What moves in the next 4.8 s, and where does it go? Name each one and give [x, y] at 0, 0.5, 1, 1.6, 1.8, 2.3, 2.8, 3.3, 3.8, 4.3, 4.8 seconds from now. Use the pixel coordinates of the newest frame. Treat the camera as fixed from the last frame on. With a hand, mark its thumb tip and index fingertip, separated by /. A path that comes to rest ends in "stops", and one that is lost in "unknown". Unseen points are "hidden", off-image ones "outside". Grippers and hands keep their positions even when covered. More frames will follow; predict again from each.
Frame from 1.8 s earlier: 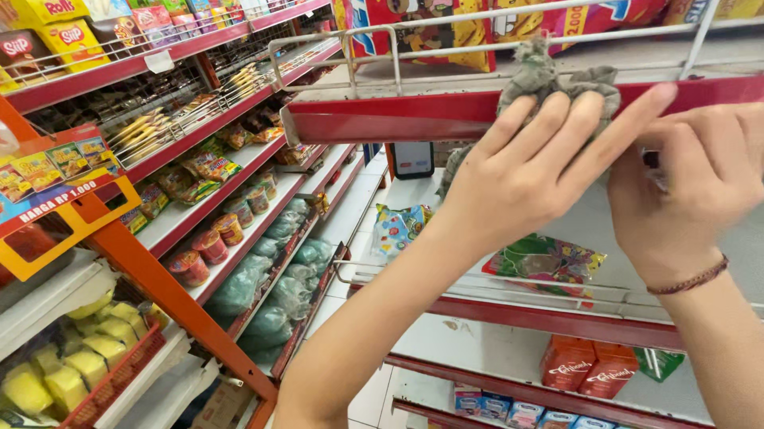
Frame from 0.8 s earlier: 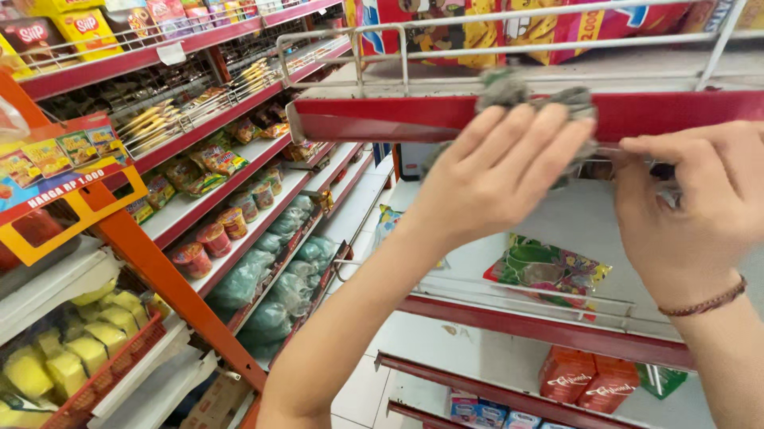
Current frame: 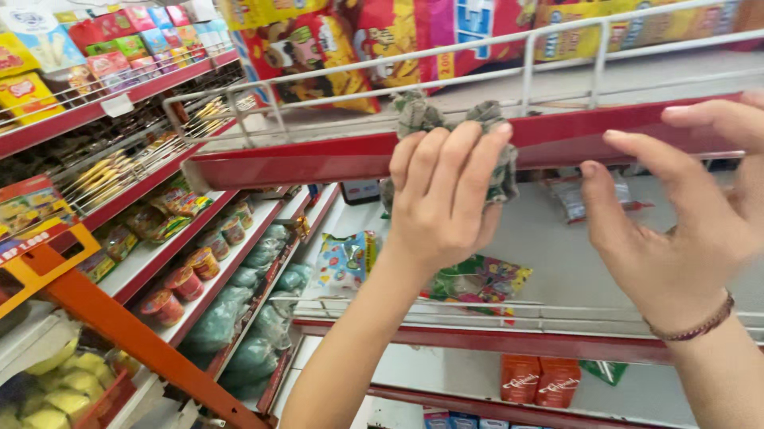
grey-green checked cloth: [451, 145] outside outside outside outside outside outside [533, 119] [224, 168] [233, 303] [354, 389]
left hand: [497, 186]/[499, 125] outside outside unknown
right hand: [610, 177]/[622, 148] outside outside outside outside outside outside [606, 222]/[632, 137] [361, 248]/[355, 180] [416, 332]/[412, 304] outside

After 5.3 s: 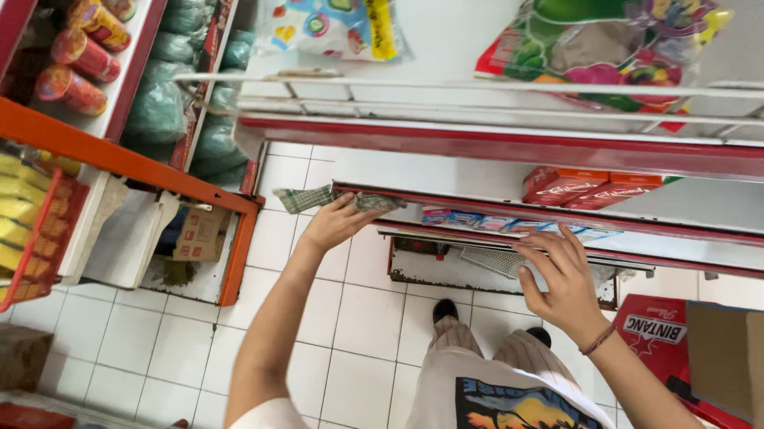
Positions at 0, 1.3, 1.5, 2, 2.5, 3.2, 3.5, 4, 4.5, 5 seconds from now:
grey-green checked cloth: [337, 200] [606, 214] [635, 219] [672, 232] [678, 234] [696, 253] [730, 253] [530, 233] [383, 213] [367, 217]
left hand: [367, 220]/[389, 205] [634, 238]/[661, 222] [662, 246]/[683, 227] [720, 258]/[725, 247] [679, 261]/[729, 232] [740, 267]/[760, 234] outside [556, 250]/[562, 221] [397, 227]/[398, 203] [365, 238]/[351, 201]
right hand: [523, 267]/[517, 248] [718, 290]/[727, 271] [762, 300]/outside outside [754, 276]/outside outside outside [585, 266]/[582, 244] [471, 244]/[458, 224] [440, 254]/[439, 220]

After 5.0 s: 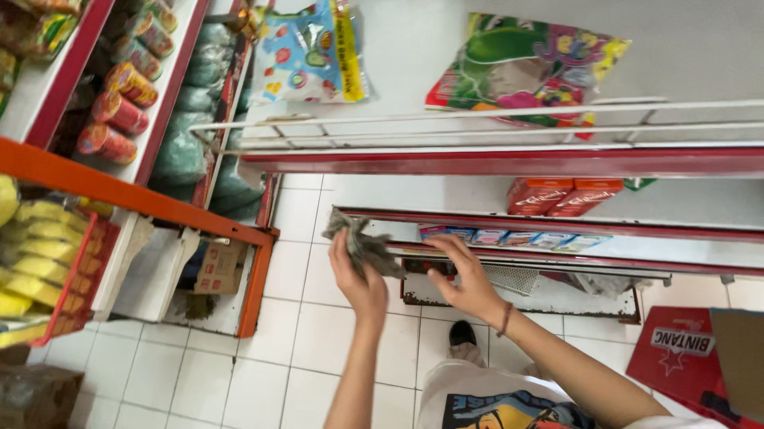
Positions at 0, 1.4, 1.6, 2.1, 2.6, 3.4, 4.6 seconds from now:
grey-green checked cloth: [362, 243] outside outside outside outside outside outside
left hand: [361, 262]/[346, 229] outside outside outside outside outside outside
right hand: [432, 272]/[428, 241] outside outside outside outside outside outside

